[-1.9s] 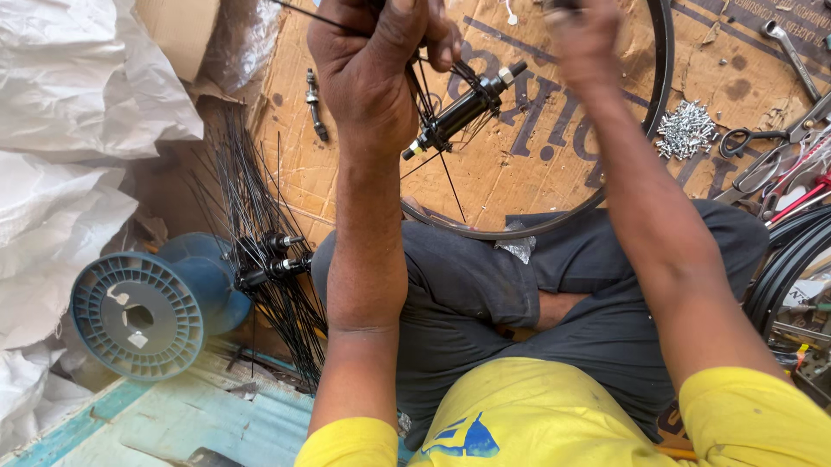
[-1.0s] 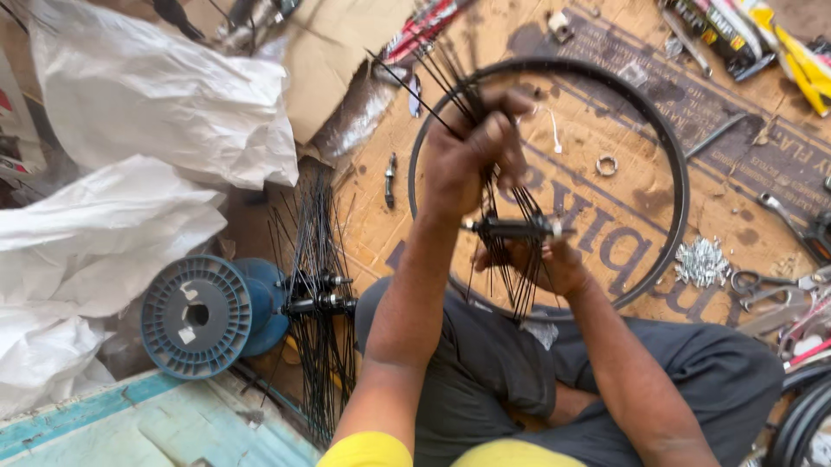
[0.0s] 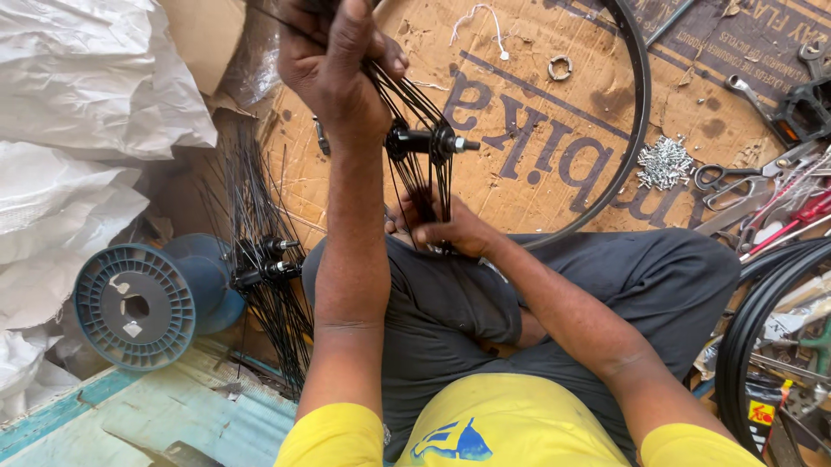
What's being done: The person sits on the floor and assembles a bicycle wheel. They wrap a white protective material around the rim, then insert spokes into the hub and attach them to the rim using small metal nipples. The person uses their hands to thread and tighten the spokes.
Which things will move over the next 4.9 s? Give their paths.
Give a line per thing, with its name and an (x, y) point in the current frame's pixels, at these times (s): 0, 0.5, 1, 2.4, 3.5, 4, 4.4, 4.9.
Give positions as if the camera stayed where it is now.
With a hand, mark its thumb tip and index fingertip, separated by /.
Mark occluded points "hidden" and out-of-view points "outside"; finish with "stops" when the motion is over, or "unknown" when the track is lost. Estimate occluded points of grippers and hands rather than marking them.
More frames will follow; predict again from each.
black wheel hub with spokes: (423, 141) (434, 110) (514, 76) (480, 75) (478, 63) (475, 80) (482, 73) (484, 77)
left hand: (350, 17)/(345, 11) (275, 17)/(289, 43) (403, 52)/(407, 50) (366, 112)/(371, 110) (465, 119)/(464, 120) (488, 108)/(479, 127) (480, 100)/(478, 95) (482, 113)/(483, 106)
right hand: (417, 235)/(408, 196) (487, 172)/(492, 133) (579, 123)/(580, 96) (556, 89)/(553, 84) (551, 99)/(543, 89) (510, 146)/(513, 133) (531, 125)/(535, 109) (509, 123)/(514, 107)

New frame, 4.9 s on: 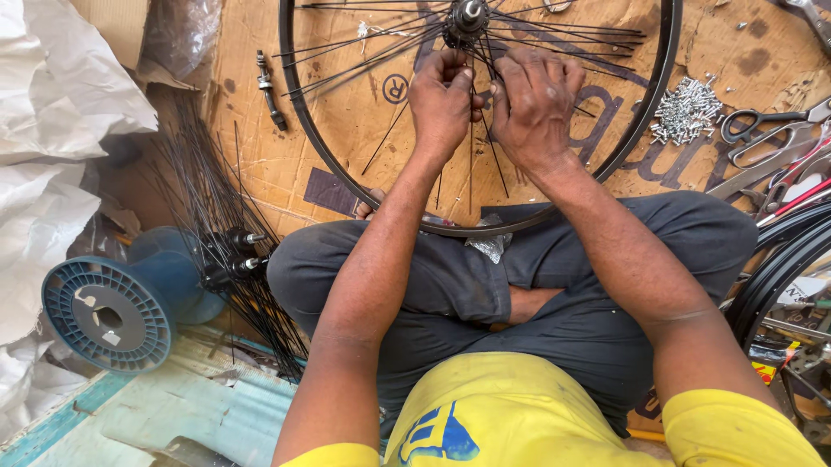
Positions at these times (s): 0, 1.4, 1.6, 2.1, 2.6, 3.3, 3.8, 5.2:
black wheel hub with spokes: (466, 21) (461, 23) (456, 25) (470, 29) (464, 51) (457, 144) (493, 146) (513, 147)
black bicycle rim: (478, 231) (478, 231) (478, 231) (478, 231) (478, 231) (474, 214) (471, 196) (471, 196)
left hand: (466, 68)/(467, 57) (450, 83)/(427, 41) (458, 90)/(435, 65) (482, 90)/(464, 63) (472, 95)/(469, 101) (450, 216)/(448, 207) (469, 159)/(473, 146) (428, 118)/(431, 112)
right hand: (499, 86)/(505, 66) (464, 126)/(488, 86) (470, 123)/(484, 96) (481, 150)/(490, 124) (480, 169)/(474, 173) (492, 143)/(502, 145) (511, 161)/(510, 153) (518, 188)/(526, 174)

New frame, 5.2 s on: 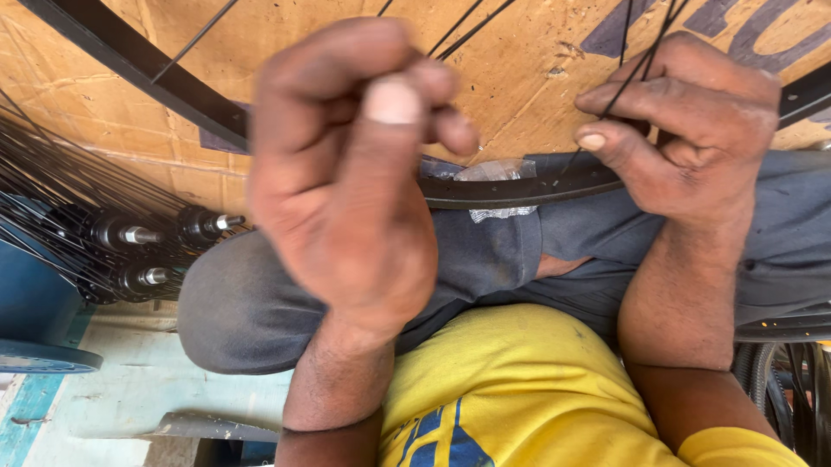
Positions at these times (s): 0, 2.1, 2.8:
black wheel hub with spokes: (571, 19) (461, 119) (440, 68)
black bicycle rim: (480, 193) hidden (256, 245)
right hand: (579, 129)/(597, 94) (554, 116)/(555, 99) (574, 54)/(546, 49)

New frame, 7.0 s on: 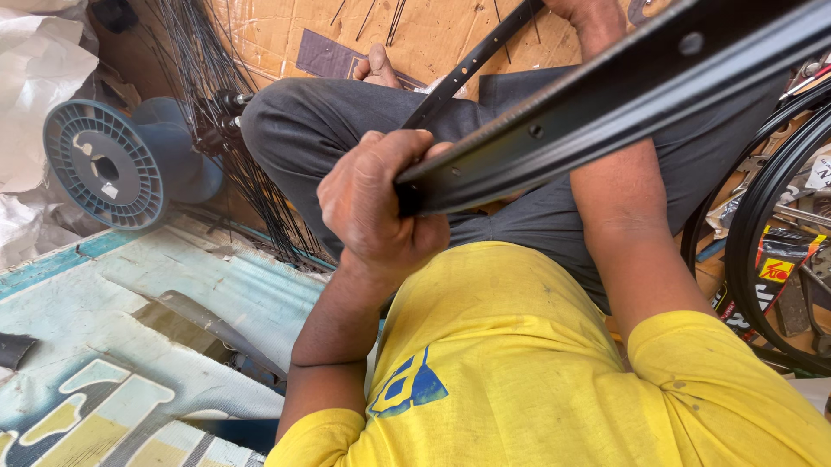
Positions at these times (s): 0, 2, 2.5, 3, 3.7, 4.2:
black wheel hub with spokes: hidden (459, 28) (464, 24) (469, 21) (444, 10) (444, 11)
black bicycle rim: (571, 123) (491, 84) (478, 83) (472, 79) (479, 82) (478, 80)
left hand: (445, 142)/(420, 137) (480, 96)/(487, 74) (498, 38)/(494, 54) (484, 58)/(472, 71) stops

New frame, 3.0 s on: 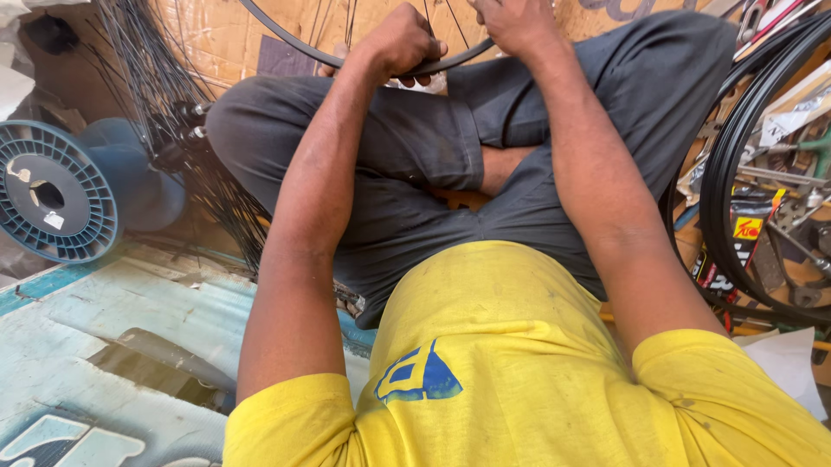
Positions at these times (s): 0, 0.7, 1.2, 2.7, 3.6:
black wheel hub with spokes: (426, 8) outside outside (395, 5) (395, 6)
right hand: outside/(485, 12) (463, 6)/(465, 11) (467, 4)/(472, 11) (461, 20)/(465, 22) (460, 22)/(464, 23)

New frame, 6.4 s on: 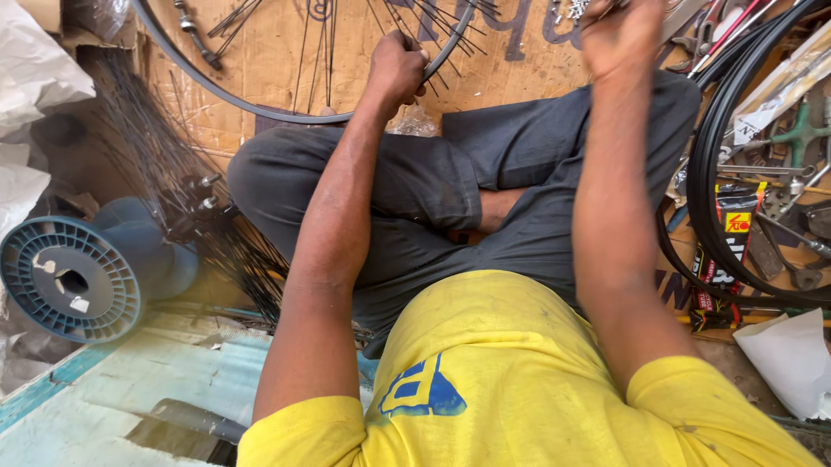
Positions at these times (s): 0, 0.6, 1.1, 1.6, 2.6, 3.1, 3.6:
black wheel hub with spokes: (364, 16) (355, 38) (349, 40) (350, 44) (351, 47) (362, 34) (357, 39)
handful of silver spoke nipples: (608, 6) (457, 110) (455, 104) stops
left hand: (426, 48)/(418, 54) (425, 42)/(418, 55) (430, 40)/(422, 55) (430, 37)/(429, 52) (433, 38)/(421, 46) (443, 78)/(438, 61) (442, 76)/(438, 59)
right hand: outside (457, 81)/(449, 80) (460, 78)/(455, 76) (453, 86)/(451, 81) (451, 83)/(451, 75) (461, 67)/(453, 65) (466, 63)/(450, 66)

